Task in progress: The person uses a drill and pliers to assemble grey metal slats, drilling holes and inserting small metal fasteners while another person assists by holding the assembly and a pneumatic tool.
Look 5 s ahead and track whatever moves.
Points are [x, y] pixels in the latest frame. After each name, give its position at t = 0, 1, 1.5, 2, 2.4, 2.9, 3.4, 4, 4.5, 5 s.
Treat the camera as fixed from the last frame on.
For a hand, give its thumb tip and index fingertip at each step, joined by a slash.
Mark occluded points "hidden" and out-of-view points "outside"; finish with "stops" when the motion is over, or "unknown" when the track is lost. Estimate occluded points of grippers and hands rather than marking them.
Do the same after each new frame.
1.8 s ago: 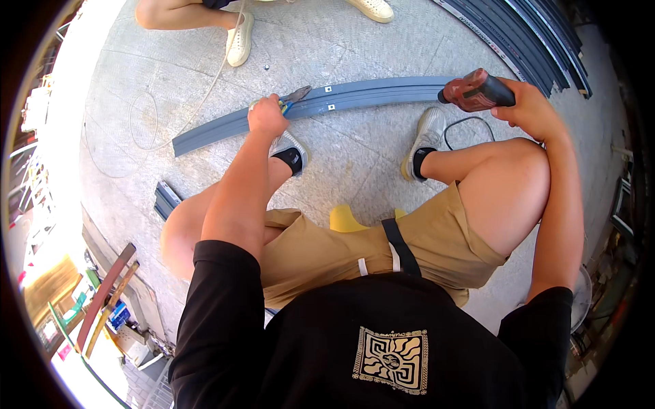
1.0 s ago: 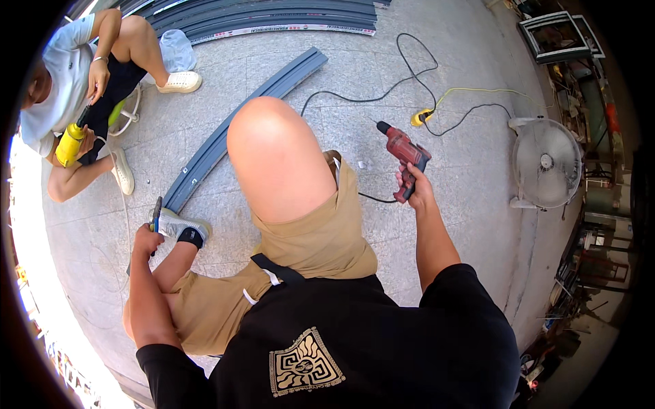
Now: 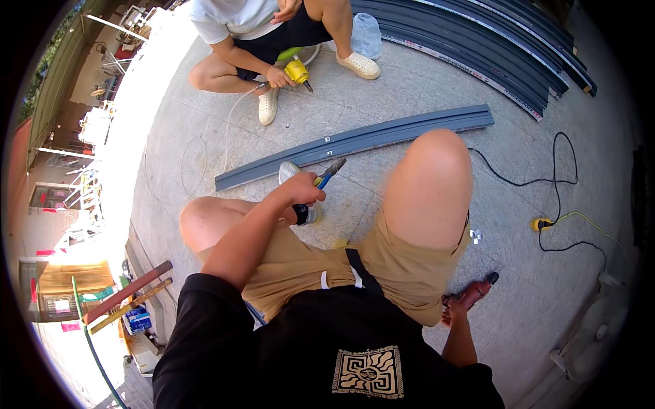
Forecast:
blue and yellow pliers: [329, 174] [381, 134] [463, 110] [460, 108] [463, 116] [464, 127] [448, 101] [438, 79] [463, 75] [471, 103]
grey metal slat with two clips: [343, 144] [343, 144] [343, 144] [345, 158] [339, 153] [255, 160] [167, 260] [235, 331] [240, 311] [256, 304]
left hand: [327, 195]/[321, 191] [379, 176]/[363, 113] [297, 142]/[291, 123] [326, 171]/[327, 148] [323, 170]/[324, 149] [240, 185]/[239, 162] [157, 289]/[155, 266] [242, 351]/[246, 349] [253, 324]/[259, 323] [279, 323]/[268, 326]
right hand: [455, 297]/[450, 304] [389, 124]/[386, 111] [485, 64]/[474, 67] [480, 69]/[470, 73] [485, 74]/[475, 78] [483, 79]/[475, 85] [455, 54]/[445, 63] [434, 36]/[427, 44] [460, 35]/[452, 44] [477, 54]/[468, 63]

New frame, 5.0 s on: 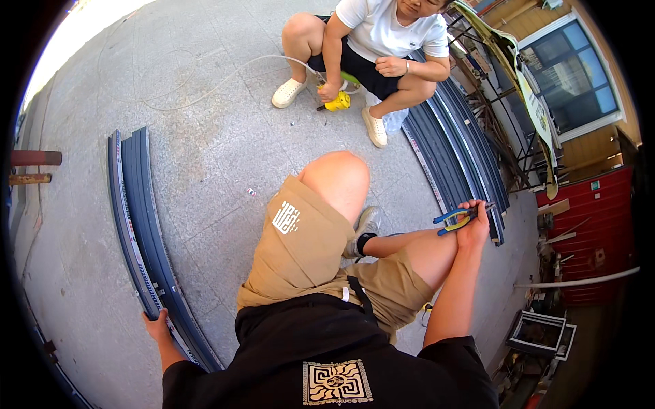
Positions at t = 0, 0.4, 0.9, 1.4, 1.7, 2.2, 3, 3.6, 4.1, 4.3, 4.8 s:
blue and yellow pliers: [462, 217] [456, 214] [454, 216] [463, 231] [472, 250] [447, 228] [432, 205] [428, 210] [422, 195] [437, 216] [471, 279]
grey metal slat with two clips: [139, 274] [135, 266] [125, 237] [163, 215] stops
plain grey metal slat: hidden hidden [432, 168] [432, 168] [432, 168] [432, 168] [412, 159] [411, 170] [412, 174] [421, 182] [453, 227]
left hand: [162, 309]/[144, 307] [166, 312]/[144, 307] [150, 301]/[135, 298] [222, 188]/[209, 157] [297, 160]/[302, 141] [307, 114]/[310, 105] [310, 103]/[298, 103] [301, 105]/[282, 99] [304, 100]/[284, 96] [307, 108]/[297, 108] [348, 123]/[351, 122]
right hand: [483, 199]/[476, 200] [479, 195]/[473, 195] [484, 202]/[475, 203] [495, 230]/[485, 228] [497, 252]/[492, 248] [455, 210]/[452, 215] [431, 195]/[436, 192] [422, 205]/[430, 204] [418, 198]/[426, 197] [431, 217]/[439, 214] [464, 280]/[475, 274]

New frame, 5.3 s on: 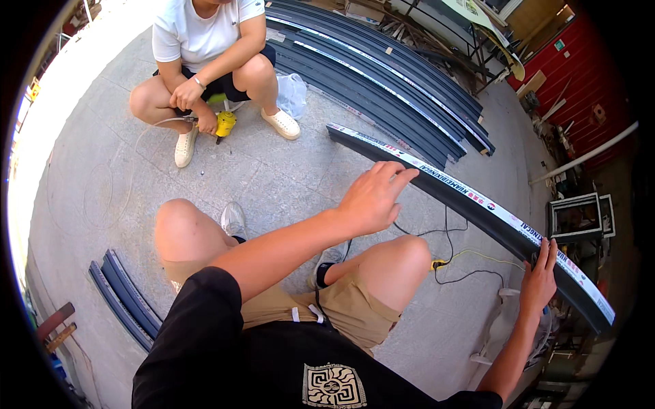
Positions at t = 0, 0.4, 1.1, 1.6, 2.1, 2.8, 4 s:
blue and yellow pliers: [535, 262] [552, 289] [462, 206] [418, 181] [410, 181] [400, 182] [361, 312]
plain grey metal slat: [476, 207] [468, 219] [341, 190] [282, 196] [275, 205] [290, 197] [290, 197]
left hand: [397, 203]/[414, 172] [419, 210]/[435, 171] [306, 206]/[304, 171] [250, 216]/[247, 198] [260, 218]/[256, 202] [220, 189]/[216, 180] [133, 202]/[135, 197]
right hand: [532, 264]/[548, 239] [553, 277]/[575, 247] [444, 193]/[458, 164] [417, 157]/[421, 157] [417, 161]/[420, 161] [408, 148]/[411, 148] [372, 295]/[382, 297]

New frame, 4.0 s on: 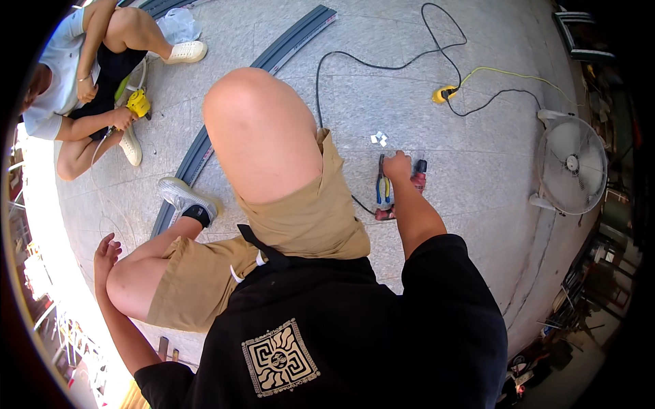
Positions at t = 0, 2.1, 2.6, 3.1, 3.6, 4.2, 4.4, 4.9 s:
thin metal rivet: hidden [100, 184] [98, 192] [105, 192] [105, 199] hidden hidden hidden
left hand: [112, 239]/[114, 232] [99, 191]/[107, 169] [102, 195]/[108, 173] [105, 194]/[111, 174] [107, 203]/[111, 182] [113, 200]/[119, 190] [114, 207]/[119, 199] [118, 189]/[125, 181]
right hand: [385, 157]/[400, 153] [242, 135]/[220, 114] [389, 280]/[387, 273] [375, 297]/[372, 289] [379, 300]/[374, 285] [384, 182]/[392, 182] [374, 187]/[383, 185] [383, 186]/[396, 183]

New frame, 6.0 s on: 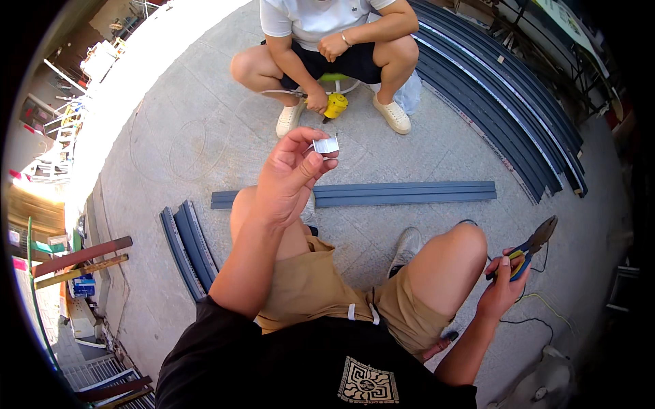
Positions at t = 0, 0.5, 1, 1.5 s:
blue and yellow pliers: [524, 251] [370, 193] [361, 198] [366, 213]
small metal bracket: [326, 146] [294, 157] [312, 169] [325, 187]
left hand: [317, 152]/[316, 135] [296, 157]/[296, 151] [312, 168]/[311, 163] [323, 184]/[324, 177]
right hand: [506, 256]/[508, 249] [375, 219]/[383, 203] [372, 217]/[376, 201] [373, 230]/[386, 217]

